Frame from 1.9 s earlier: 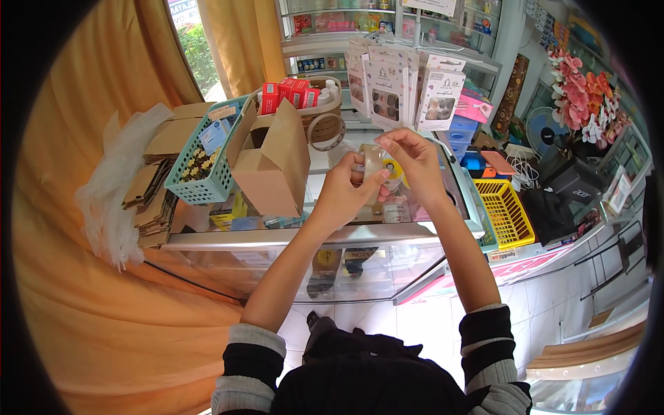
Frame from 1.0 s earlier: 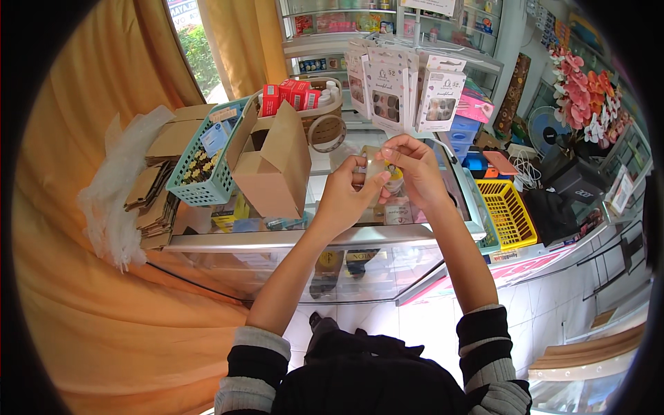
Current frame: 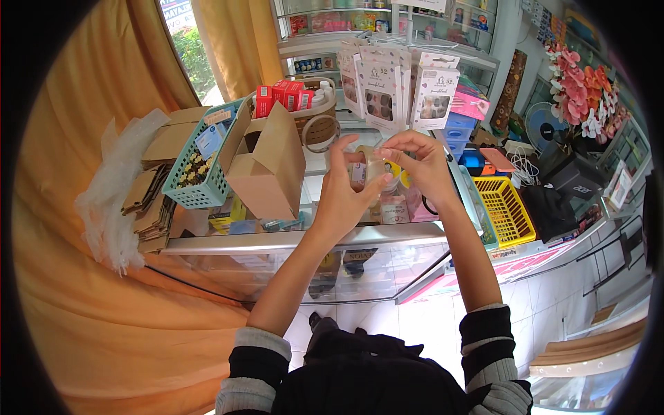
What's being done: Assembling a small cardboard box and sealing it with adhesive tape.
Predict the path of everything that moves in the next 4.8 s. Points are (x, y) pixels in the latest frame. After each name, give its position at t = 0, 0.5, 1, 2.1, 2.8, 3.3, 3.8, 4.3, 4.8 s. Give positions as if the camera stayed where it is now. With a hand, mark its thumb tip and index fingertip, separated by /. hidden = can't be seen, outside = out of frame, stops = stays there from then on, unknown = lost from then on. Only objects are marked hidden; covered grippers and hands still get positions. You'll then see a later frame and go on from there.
clear adhesive tape roll: (371, 169) (367, 171) (362, 170) (355, 167) (357, 165) (355, 170) stops
left hand: (388, 175)/(365, 152) (379, 179)/(366, 154) (374, 178)/(360, 161) (365, 166)/(351, 154) (367, 165)/(353, 152) (348, 147)/(348, 144) (349, 147)/(352, 146) (355, 150)/(352, 146) (357, 155)/(352, 150)
right hand: (385, 154)/(384, 149) (382, 161)/(375, 148) (384, 154)/(381, 127) (390, 163)/(392, 163) (369, 195)/(372, 179) (352, 192)/(357, 188) (352, 193)/(356, 191) (352, 193)/(355, 192) (351, 194)/(364, 197)

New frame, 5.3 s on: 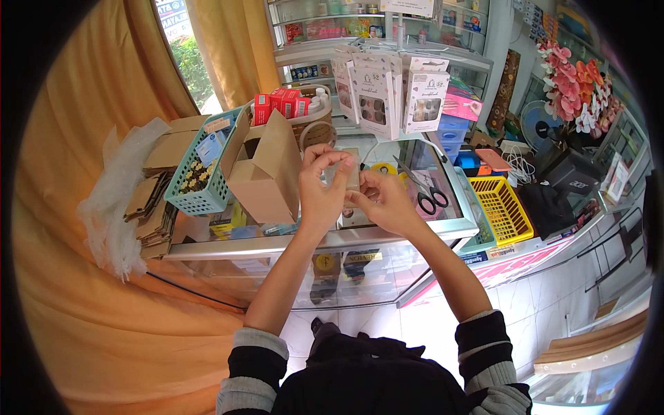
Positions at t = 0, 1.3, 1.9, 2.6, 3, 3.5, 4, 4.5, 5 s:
black-handled scissors: (425, 192) (425, 192) (425, 192) (425, 192) (424, 190) (424, 188) (437, 169) (418, 162) (419, 157)
left hand: (352, 162)/(348, 158) (357, 181)/(353, 180) (352, 161)/(353, 141) (353, 176)/(352, 137) (354, 170)/(352, 130) (352, 164)/(348, 125) (350, 162)/(347, 124) (351, 161)/(352, 127) (354, 165)/(354, 126)
right hand: (348, 196)/(362, 199) (352, 192)/(363, 194) (353, 186)/(360, 187) (353, 185)/(364, 187) (381, 185)/(386, 169) (437, 201)/(445, 197) (456, 189)/(460, 173) (440, 184)/(441, 165) (440, 179)/(441, 159)

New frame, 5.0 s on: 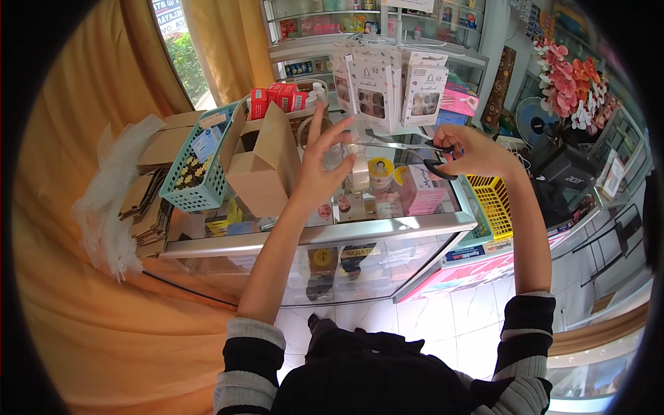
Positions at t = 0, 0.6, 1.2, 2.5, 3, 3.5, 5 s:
clear adhesive tape roll: (358, 170) (357, 172) (358, 171) (352, 181) (355, 186) (358, 187) (361, 187)
black-handled scissors: (419, 149) (414, 184) stops
left hand: (352, 159)/(352, 119) (351, 160)/(351, 119) (356, 164)/(348, 125) (359, 176)/(354, 147) (361, 163)/(355, 145) (362, 157)/(358, 146) (367, 160)/(361, 115)
right hand: (438, 173)/(438, 152) (433, 195)/(439, 182) (358, 137)/(358, 132) (358, 139)/(360, 137) (360, 136)/(361, 134) (359, 120)/(359, 117) (378, 122)/(376, 96)

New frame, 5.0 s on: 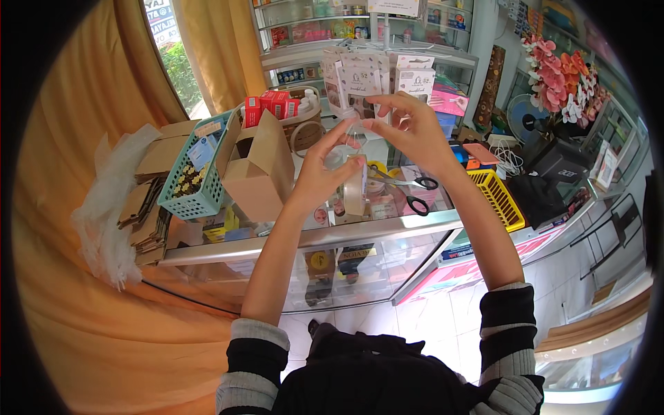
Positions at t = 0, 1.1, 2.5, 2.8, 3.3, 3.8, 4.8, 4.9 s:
clear adhesive tape roll: (355, 190) (359, 187) (318, 168) (315, 170) (316, 170) (317, 169) (314, 168) (311, 169)
left hand: (360, 163)/(353, 120) (365, 173)/(360, 156) (247, 150)/(253, 125) (252, 156)/(259, 132) (252, 166)/(260, 138) (259, 156)/(256, 125) (263, 192)/(260, 126) (262, 193)/(260, 125)
right hand: (369, 125)/(367, 101) (356, 117)/(356, 114) (292, 123)/(291, 125) (281, 130)/(286, 134) (279, 131)/(287, 136) (284, 130)/(292, 135) (283, 135)/(286, 134) (281, 144)/(285, 134)

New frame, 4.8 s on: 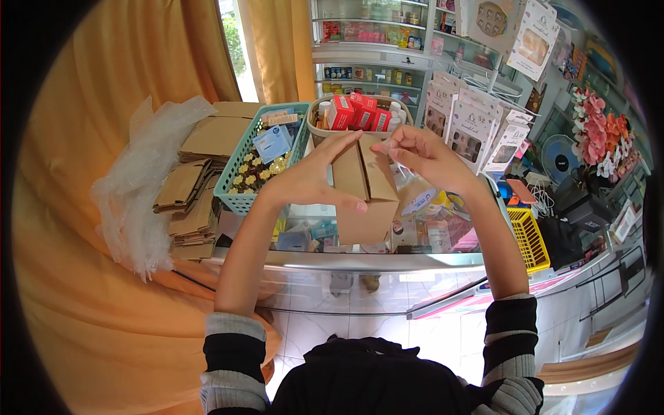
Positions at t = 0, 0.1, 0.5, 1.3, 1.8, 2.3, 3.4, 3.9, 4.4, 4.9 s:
clear adhesive tape roll: (415, 195) (415, 197) (410, 207) (406, 209) (415, 202) (402, 191) (411, 190) stops
left hand: (358, 209)/(358, 134) (357, 210)/(358, 134) (358, 210)/(350, 125) (366, 191)/(362, 144) (365, 193)/(361, 145) (370, 196)/(358, 145) (365, 198)/(352, 136) unknown
right hand: (388, 153)/(391, 152) (387, 163)/(392, 153) (386, 206)/(399, 162) (386, 204)/(397, 167) (410, 146)/(405, 146) (365, 142)/(366, 149) (343, 162)/(339, 160) (341, 164)/(336, 162) (335, 164)/(342, 138) (327, 165)/(337, 141)

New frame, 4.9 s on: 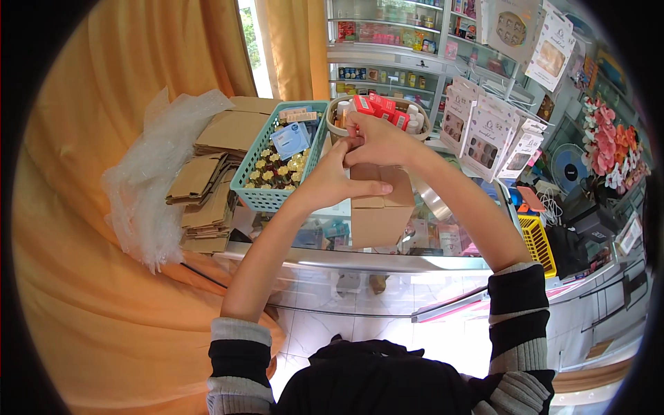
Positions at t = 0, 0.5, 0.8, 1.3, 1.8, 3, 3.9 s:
clear adhesive tape roll: (431, 197) (429, 196) (430, 194) (427, 194) (445, 171) stops
left hand: (383, 191)/(365, 144) (355, 166)/(366, 143) stops
right hand: (347, 164)/(357, 141) (351, 164)/(357, 143) (355, 151)/(363, 138) (431, 201)/(448, 199) (450, 156)/(450, 163) (440, 163)/(449, 165) (439, 164)/(446, 164)

